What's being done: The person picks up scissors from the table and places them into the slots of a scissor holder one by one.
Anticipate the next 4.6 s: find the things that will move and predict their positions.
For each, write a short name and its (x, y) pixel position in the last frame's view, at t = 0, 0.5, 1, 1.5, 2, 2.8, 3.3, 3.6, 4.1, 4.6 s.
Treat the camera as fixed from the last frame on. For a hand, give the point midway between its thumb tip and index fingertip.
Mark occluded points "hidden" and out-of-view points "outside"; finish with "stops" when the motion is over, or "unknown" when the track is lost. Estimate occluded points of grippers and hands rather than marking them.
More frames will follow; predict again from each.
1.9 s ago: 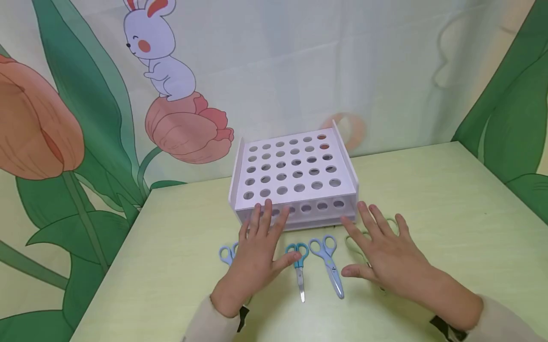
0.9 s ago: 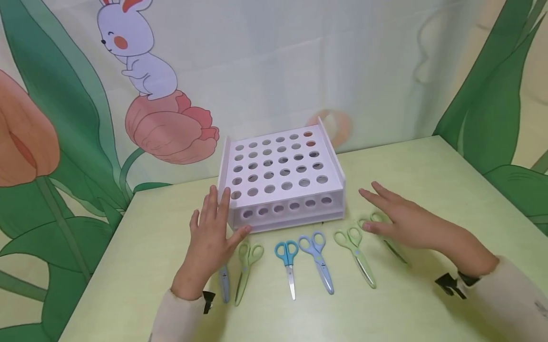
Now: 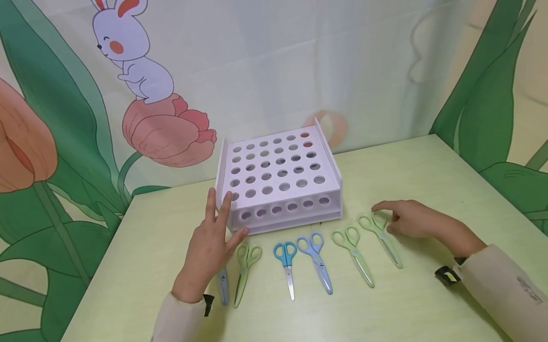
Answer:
light green scissors: (381, 236) (380, 236) (389, 223) (388, 210) (383, 202) (339, 148) (324, 155) (320, 162) (318, 173) (318, 175)
left hand: (241, 208) (241, 209) (236, 204) (228, 192) (234, 191) stops
right hand: (371, 216) (378, 221) (393, 213) (389, 193) (383, 182) (344, 133) (328, 141) (324, 150) (320, 167) (319, 170)

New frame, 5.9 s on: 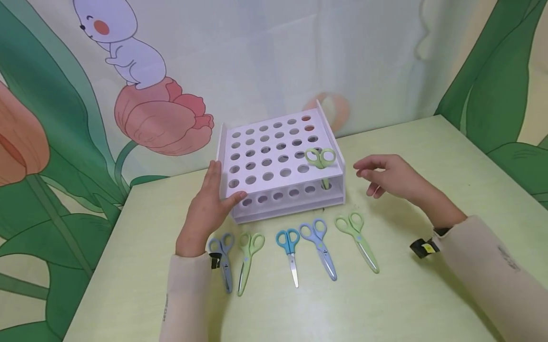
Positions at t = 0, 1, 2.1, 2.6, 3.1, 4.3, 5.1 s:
light green scissors: (358, 237) (359, 237) (361, 218) (364, 215) (364, 204) (358, 182) (340, 170)
right hand: (351, 171) (349, 218) (363, 204) (365, 191) (366, 187) (354, 163) (339, 155)

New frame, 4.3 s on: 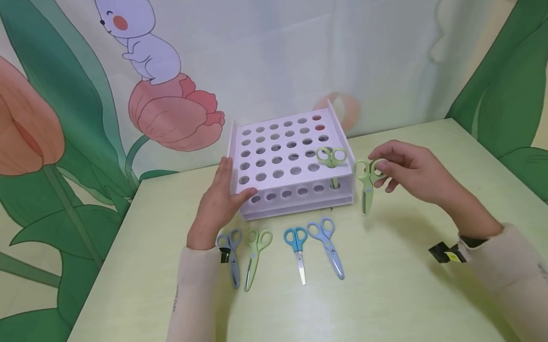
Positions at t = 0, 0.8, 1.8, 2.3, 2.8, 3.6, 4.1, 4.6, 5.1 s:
light green scissors: (369, 182) (351, 170) (316, 152) (302, 151) (304, 147) (298, 153) (295, 162) (295, 167) (295, 167)
right hand: (365, 164) (351, 155) (322, 141) (309, 142) (311, 136) (300, 145) (295, 155) (294, 161) (294, 161)

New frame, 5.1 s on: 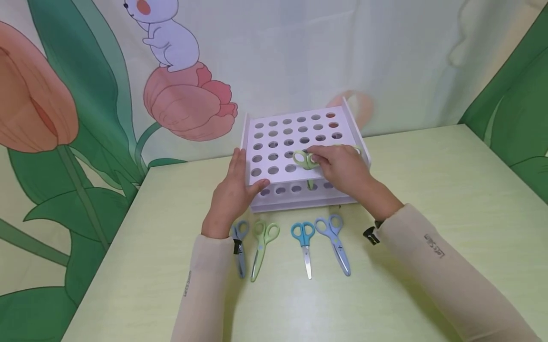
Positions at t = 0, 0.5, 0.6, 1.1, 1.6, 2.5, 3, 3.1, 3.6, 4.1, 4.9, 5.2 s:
pale blue scissors: (335, 240) (335, 240) (335, 240) (335, 240) (334, 241) (339, 239) (345, 239) (346, 240) (351, 223) (342, 198) (299, 142) (287, 148)
right hand: (308, 157) (311, 150) (315, 150) (326, 192) (329, 212) (343, 224) (348, 228) (349, 227) (350, 203) (343, 179) (309, 130) (297, 137)

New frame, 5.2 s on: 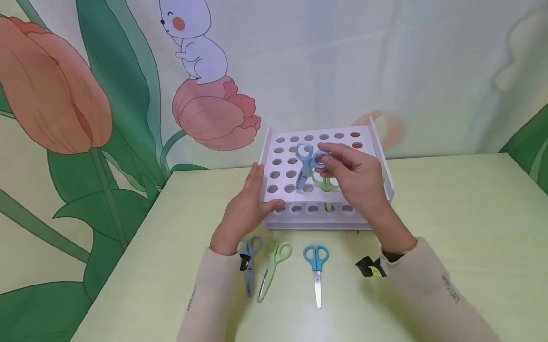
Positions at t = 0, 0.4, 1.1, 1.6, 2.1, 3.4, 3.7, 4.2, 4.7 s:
pale blue scissors: (307, 166) (293, 171) (288, 177) (287, 182) stops
right hand: (318, 156) (303, 161) (290, 170) (290, 176) (290, 177) (312, 220) (320, 232) (317, 249) (318, 255)

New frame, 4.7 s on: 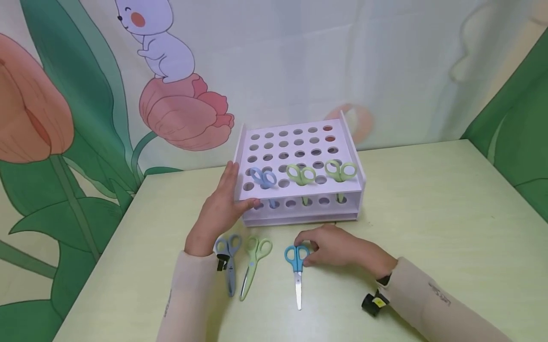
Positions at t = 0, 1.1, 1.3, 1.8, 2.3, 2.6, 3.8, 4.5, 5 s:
teal scissors with bare metal blades: (298, 272) (297, 261) (297, 258) (299, 252) (303, 244) (306, 234) (340, 175) (360, 122) (359, 128)
right hand: (297, 249) (297, 237) (298, 232) (298, 224) (301, 218) (305, 212) (349, 164) (372, 113) (367, 118)

